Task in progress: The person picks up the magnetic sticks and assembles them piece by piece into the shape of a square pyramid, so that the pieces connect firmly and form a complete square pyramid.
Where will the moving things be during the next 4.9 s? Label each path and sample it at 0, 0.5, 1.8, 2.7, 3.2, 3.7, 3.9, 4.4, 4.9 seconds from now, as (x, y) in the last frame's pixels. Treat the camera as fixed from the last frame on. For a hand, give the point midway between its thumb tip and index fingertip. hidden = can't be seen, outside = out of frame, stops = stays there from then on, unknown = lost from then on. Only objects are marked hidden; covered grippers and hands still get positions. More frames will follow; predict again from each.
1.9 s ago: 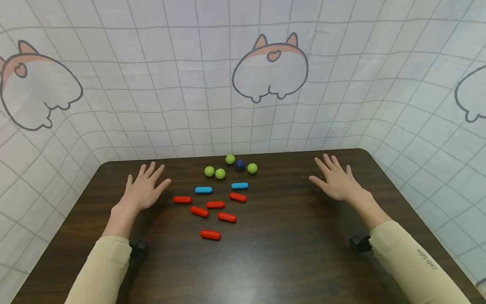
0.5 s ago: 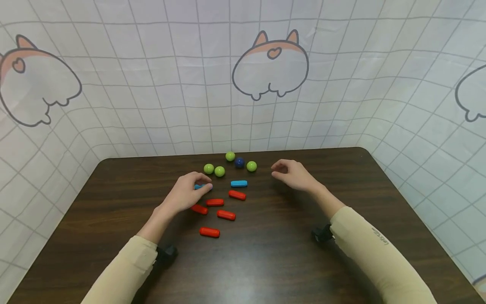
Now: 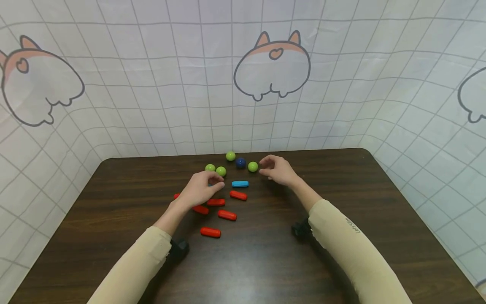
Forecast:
green ball: (253, 167) (253, 167) (261, 178) (262, 184) stops
light blue magnetic stick: (240, 183) (240, 183) (241, 184) (241, 183) (247, 184) (249, 185) stops
left hand: (224, 181) (232, 181) (239, 182) (239, 182) (245, 182) (246, 183) (245, 183) (238, 179) (226, 175)
right hand: (259, 167) (253, 162) (258, 175) (259, 182) stops

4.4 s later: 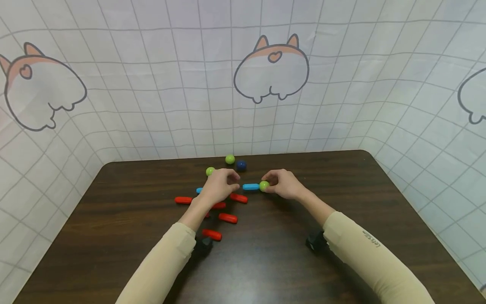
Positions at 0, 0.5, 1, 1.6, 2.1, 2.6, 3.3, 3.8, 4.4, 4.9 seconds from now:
green ball: (264, 187) (264, 187) (264, 186) (264, 187) (265, 187) (265, 187) (265, 185) (263, 185) (264, 185) (272, 195)
green ball: (221, 173) (221, 173) (222, 174) (224, 175) (230, 180) (233, 183) (233, 185) (236, 186) (237, 185) (247, 184)
left hand: (238, 182) (226, 177) (225, 173) (224, 174) (230, 179) (233, 182) (235, 183) (236, 185) (231, 184) (220, 187)
right hand: (262, 184) (262, 184) (262, 184) (262, 185) (263, 185) (263, 185) (262, 183) (261, 183) (262, 184) (270, 192)

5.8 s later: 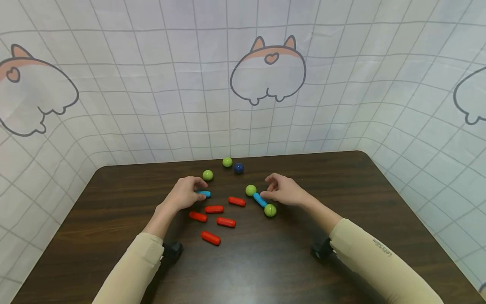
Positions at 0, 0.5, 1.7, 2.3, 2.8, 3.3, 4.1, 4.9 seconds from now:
green ball: (251, 191) (254, 190) (261, 189) stops
light blue magnetic stick: (204, 194) (203, 194) (230, 190) (242, 189) (246, 189) stops
left hand: (208, 190) (206, 192) (232, 188) (243, 187) (247, 188) (242, 183) (211, 168) (216, 175)

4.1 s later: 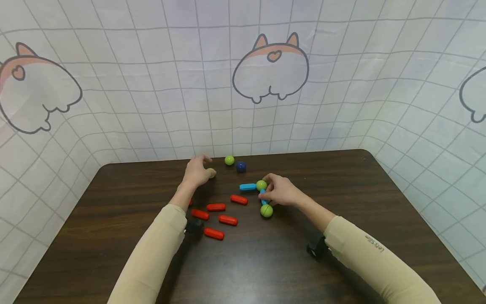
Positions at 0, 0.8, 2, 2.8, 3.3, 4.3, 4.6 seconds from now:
green ball: (211, 173) (214, 177) (229, 184) (234, 185) stops
left hand: (213, 166) (218, 173) (232, 181) (231, 184) (240, 197) stops

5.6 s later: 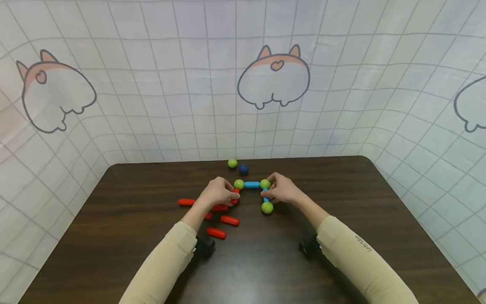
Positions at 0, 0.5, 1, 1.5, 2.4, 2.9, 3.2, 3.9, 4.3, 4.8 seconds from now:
green ball: (267, 208) (266, 208) (264, 212) (260, 215) (241, 217) (243, 216) (244, 219) (245, 219) (248, 219) (249, 218)
green ball: (265, 184) (266, 185) (267, 187) (268, 195) (269, 208) (271, 208) (271, 209) (273, 209) (276, 209) (278, 210)
green ball: (239, 184) (239, 184) (241, 184) (245, 183) (258, 186) (260, 185) (261, 186) (263, 186) (267, 187) (269, 186)
light blue magnetic stick: (266, 196) (266, 196) (265, 199) (265, 202) (255, 213) (257, 212) (258, 214) (259, 214) (263, 214) (264, 214)
light blue magnetic stick: (252, 184) (253, 184) (255, 185) (256, 187) (264, 197) (265, 197) (266, 198) (268, 198) (271, 198) (273, 199)
red magnetic stick: (235, 196) (237, 195) (237, 195) (239, 193) (246, 189) (247, 188) (248, 188) (250, 189) (253, 188) (255, 188)
red magnetic stick: (230, 220) (230, 220) (230, 220) (230, 220) (230, 220) (230, 220) (229, 219) (229, 214) (229, 212) (222, 213)
left hand: (237, 192) (238, 192) (239, 191) (241, 189) (244, 185) (238, 205) (239, 213) (238, 213) (236, 215) (237, 205)

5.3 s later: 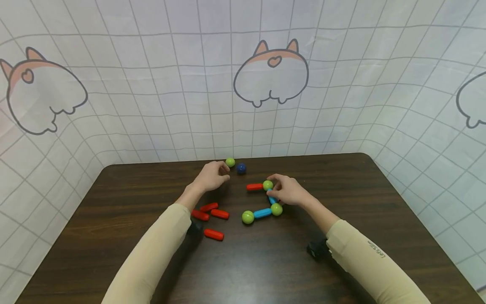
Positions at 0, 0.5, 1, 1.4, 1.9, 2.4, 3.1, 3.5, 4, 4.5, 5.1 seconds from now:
green ball: (230, 162) (231, 163) (230, 170) (237, 180) (237, 187) (238, 188) stops
dark blue ball: (241, 168) (241, 168) (241, 168) (245, 170) (259, 175) (260, 175) (255, 169) stops
left hand: (229, 173) (232, 164) (228, 168) (238, 178) (238, 185) (239, 186) (242, 184) (242, 184) (239, 185) (220, 194) (215, 200)

